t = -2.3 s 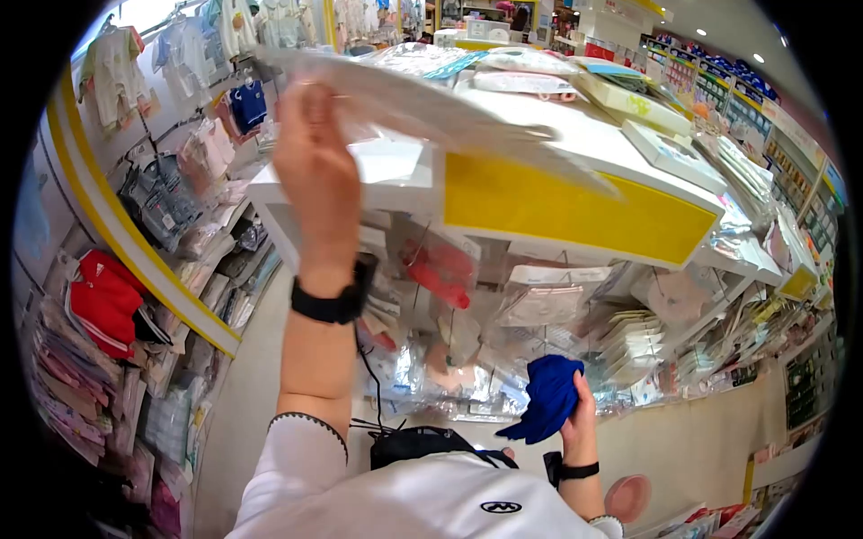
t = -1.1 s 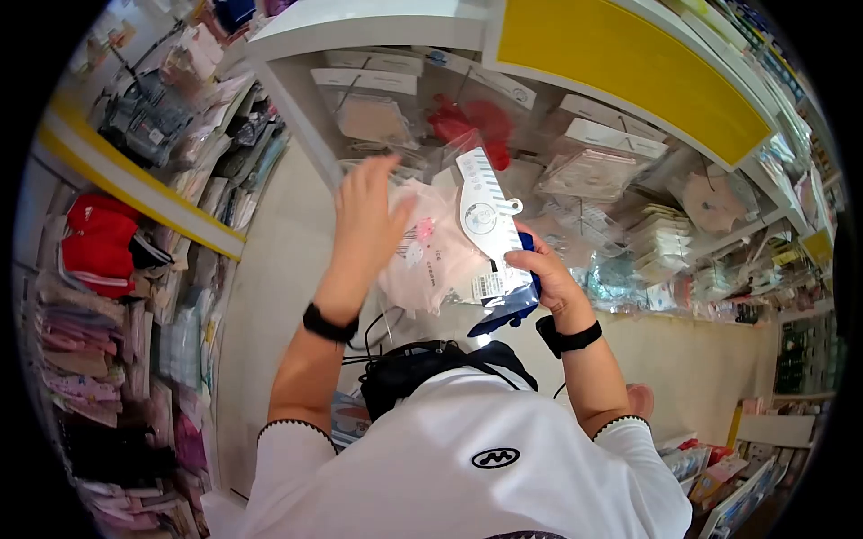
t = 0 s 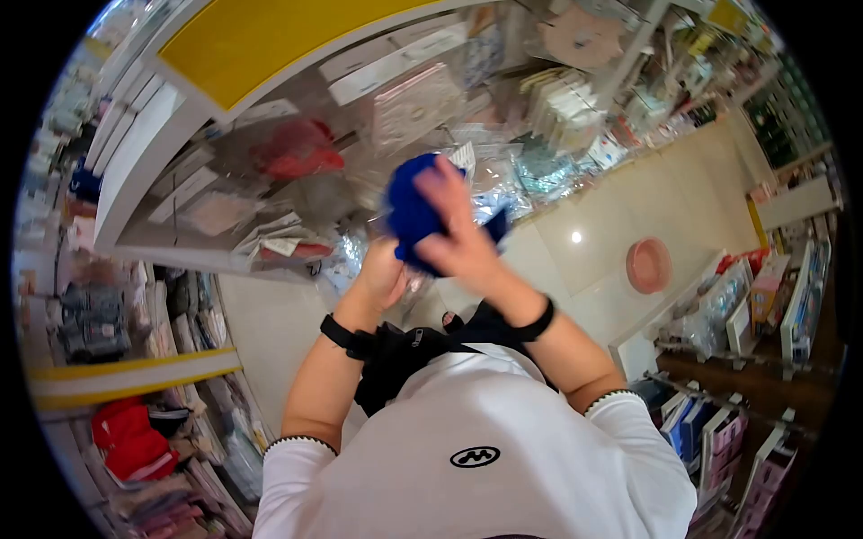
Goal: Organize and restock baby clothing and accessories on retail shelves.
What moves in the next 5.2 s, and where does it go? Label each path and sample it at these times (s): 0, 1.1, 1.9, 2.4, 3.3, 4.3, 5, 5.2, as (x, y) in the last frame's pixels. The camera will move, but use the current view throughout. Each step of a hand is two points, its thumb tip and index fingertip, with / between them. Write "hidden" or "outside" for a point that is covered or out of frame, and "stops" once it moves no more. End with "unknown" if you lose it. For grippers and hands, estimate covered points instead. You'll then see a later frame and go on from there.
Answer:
blue cloth: (421, 209) (504, 220) (512, 207) (492, 243) (538, 266) (676, 104) (660, 77) (656, 73)
pink bib pack with striped header: (452, 182) (470, 194) (457, 216) (425, 242) (478, 215) (652, 61) (636, 54) (630, 53)
left hand: (406, 215)/(424, 194) (414, 176)/(444, 152) (414, 137)/(435, 142) (353, 141)/(377, 128) (444, 98)/(478, 112) (616, 10)/(625, 27) (601, 12)/(610, 28) (592, 10)/(602, 25)
right hand: (433, 232)/(438, 172) (503, 227)/(521, 202) (530, 210)/(519, 182) (497, 228)/(499, 209) (560, 230)/(538, 231) (683, 77)/(683, 68) (666, 50)/(661, 49) (661, 46)/(657, 46)

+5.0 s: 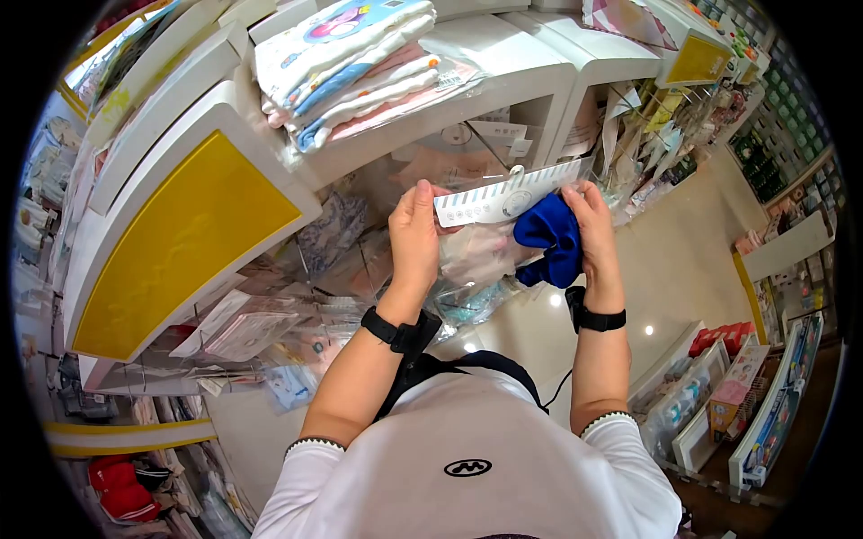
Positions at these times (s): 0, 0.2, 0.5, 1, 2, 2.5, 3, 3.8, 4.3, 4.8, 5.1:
blue cloth: (550, 239) (545, 231) (533, 216) (516, 197) (239, 465) (175, 437) (122, 386) (167, 391) (142, 369) (160, 379) (229, 425)
pink bib pack with striped header: (496, 226) (488, 223) (475, 213) (462, 183) hidden hidden hidden hidden hidden hidden hidden
left hand: (421, 183)/(447, 197) (411, 180)/(438, 192) (404, 162)/(425, 168) (405, 181)/(404, 178) (222, 454)/(231, 437) (160, 445)/(167, 429) (132, 400)/(145, 402) (142, 392)/(155, 398) (153, 385)/(160, 388) (163, 399)/(167, 399) (209, 401)/(215, 403)
right hand: (566, 188)/(564, 182) (559, 182)/(557, 178) (548, 165)/(544, 164) (532, 151)/(525, 151) (227, 456)/(223, 440) (183, 446)/(168, 420) (131, 393)/(120, 386) (169, 394)/(162, 381) (137, 371)/(140, 354) (161, 386)/(158, 368) (220, 409)/(225, 393)

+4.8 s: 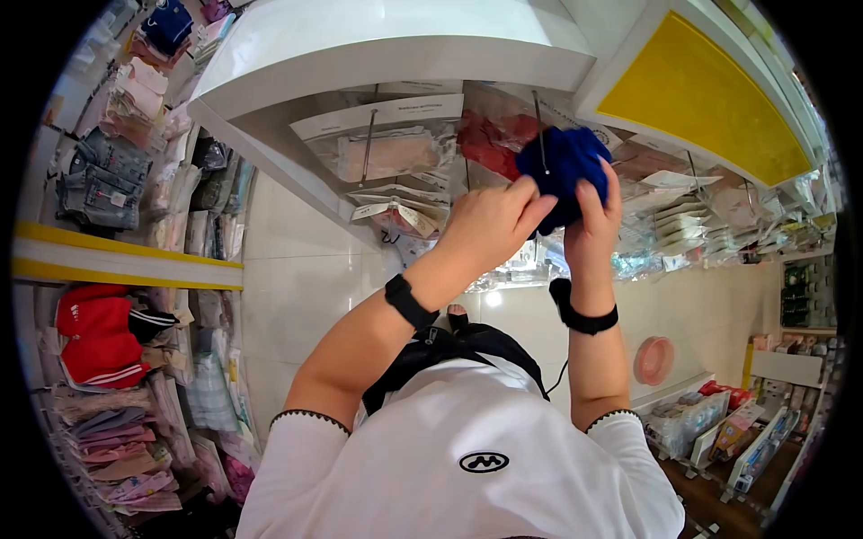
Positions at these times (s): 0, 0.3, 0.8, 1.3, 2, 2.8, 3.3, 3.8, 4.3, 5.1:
blue cloth: (562, 170) (539, 279) (480, 179) (466, 190) (507, 254) (503, 305) (506, 335) (504, 337) (509, 339) (478, 319)
bundle of packaged bibs with cream headers: (398, 213) (398, 213) (398, 213) (398, 213) (398, 213) (416, 211) (414, 201) (411, 209) (406, 210) (409, 286)
left hand: (536, 200)/(517, 204) (452, 236)/(449, 243) (486, 240)/(484, 247) (474, 243)/(473, 253) (410, 236)/(412, 239) (388, 197)/(388, 191) (394, 172)/(395, 161) (394, 174)/(395, 163) (384, 192)/(385, 180) (377, 266)/(378, 263)
right hand: (580, 183)/(584, 156) (563, 254)/(552, 236) (478, 194)/(481, 176) (469, 198)/(469, 182) (513, 249)/(515, 234) (507, 302)/(511, 288) (510, 334)/(516, 322) (508, 336)/(515, 324) (511, 338)/(518, 326) (485, 314)/(489, 300)

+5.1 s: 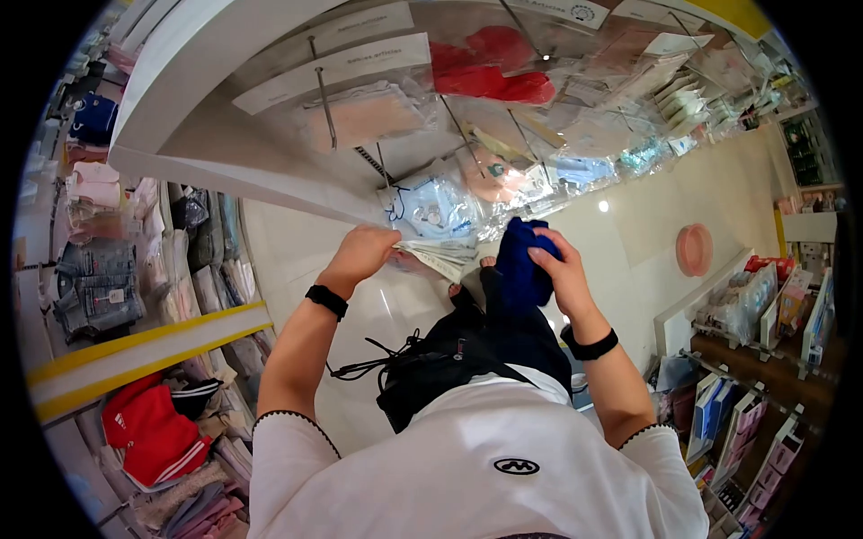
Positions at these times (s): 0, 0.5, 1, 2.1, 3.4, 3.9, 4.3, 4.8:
blue cloth: (523, 263) (399, 139) hidden hidden (431, 200) (360, 246) (337, 170) (423, 131)
bundle of packaged bibs with cream headers: (434, 255) (419, 286) (401, 299) (402, 291) (411, 289) (425, 290) (405, 300) (403, 299)
peach cloth pack with white header: (353, 105) (353, 105) (353, 105) (388, 147) (400, 167) (313, 197) (303, 128) (330, 128)
left hand: (392, 246)/(391, 243) (377, 307)/(375, 305) (367, 329)/(364, 330) (368, 320)/(365, 320) (375, 317)/(371, 316) (381, 313)/(379, 308) (364, 327)/(361, 322) (360, 325)/(356, 323)
right hand: (528, 254)/(527, 238) (396, 140)/(395, 121) (348, 145)/(346, 131) (369, 140)/(363, 127) (429, 189)/(423, 176) (364, 224)/(334, 184) (332, 146)/(309, 99) (415, 83)/(442, 33)

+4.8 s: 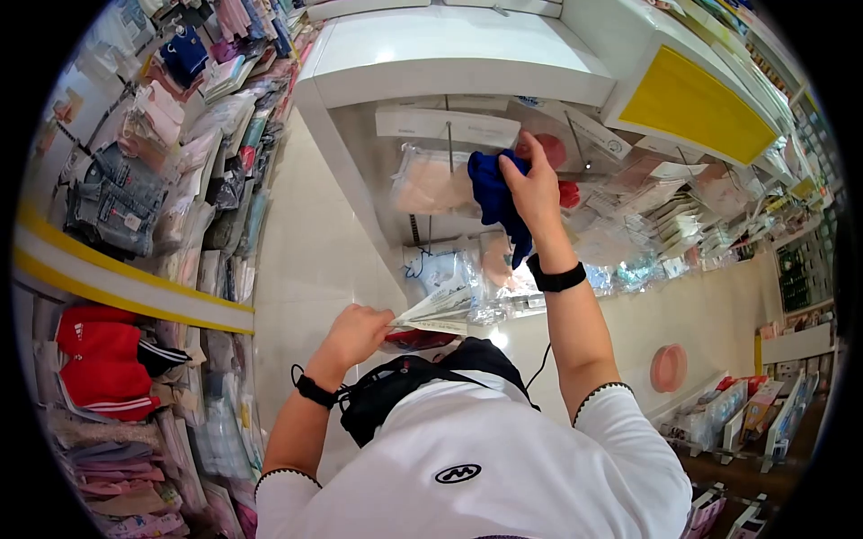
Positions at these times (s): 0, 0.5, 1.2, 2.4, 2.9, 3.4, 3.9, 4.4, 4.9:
blue cloth: (496, 193) (500, 180) (501, 183) (505, 188) (498, 280) (440, 261) (442, 260) (447, 264) (416, 306)
bundle of packaged bibs with cream headers: (433, 317) (440, 308) (444, 308) (456, 312) (451, 333) (444, 345) (442, 332) (439, 335) (425, 349)
peach cloth pack with white header: (444, 164) (447, 147) (445, 152) (439, 170) (448, 170) stops
left hand: (388, 328)/(385, 326) (395, 320)/(392, 317) (396, 320)/(397, 319) (408, 325)/(406, 325) (408, 349)/(409, 346) (405, 367)/(403, 365) (400, 355)/(401, 352) (397, 358)/(397, 356) (388, 371)/(386, 370)
right hand: (504, 159)/(529, 132) (514, 149)/(524, 148) (514, 148)/(523, 135) (515, 156)/(512, 146) (481, 245)/(485, 251) (429, 237)/(436, 239) (431, 236)/(436, 236) (431, 240)/(439, 240) (424, 300)/(411, 293)

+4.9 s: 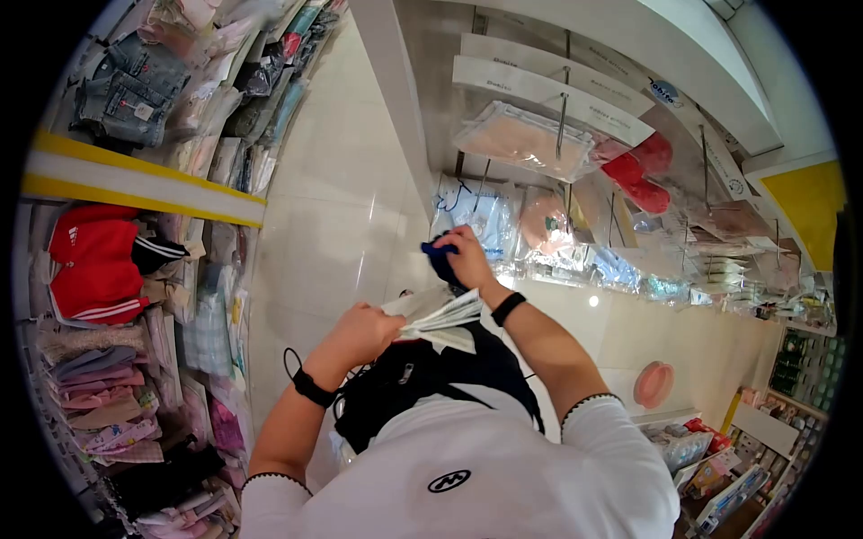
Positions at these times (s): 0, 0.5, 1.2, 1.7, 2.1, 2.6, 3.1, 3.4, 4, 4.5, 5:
blue cloth: (442, 259) (423, 189) (493, 211) (500, 211) (516, 225) (503, 218) (508, 217) (503, 213) (508, 213) (512, 215) (506, 224)
bundle of packaged bibs with cream headers: (441, 319) (375, 302) (426, 306) (430, 300) (447, 293) (459, 284) (449, 292) (444, 286) (439, 279) (438, 278) (428, 277)
metal display hook: (483, 182) (483, 182) (508, 157) (492, 138) (502, 142) (506, 131) (499, 133) (494, 130) (500, 136) (496, 144) (503, 141)
left hand: (393, 334)/(392, 331) (332, 321)/(329, 314) (379, 301)/(379, 296) (396, 285)/(407, 280) (424, 276)/(431, 271) (444, 274)/(452, 269) (433, 280)/(439, 274) (437, 280)/(439, 273) (430, 272)/(436, 266) (419, 267)/(423, 262) (411, 268)/(409, 259)
right hand: (453, 254)/(441, 243) (429, 195)/(424, 185) (511, 171)/(506, 182) (491, 168)/(497, 148) (502, 176)/(500, 166) (500, 168)/(491, 165) (490, 173)/(508, 154) (482, 171)/(505, 151) (489, 168)/(508, 149) (490, 183)/(507, 158) (482, 180)/(504, 158)

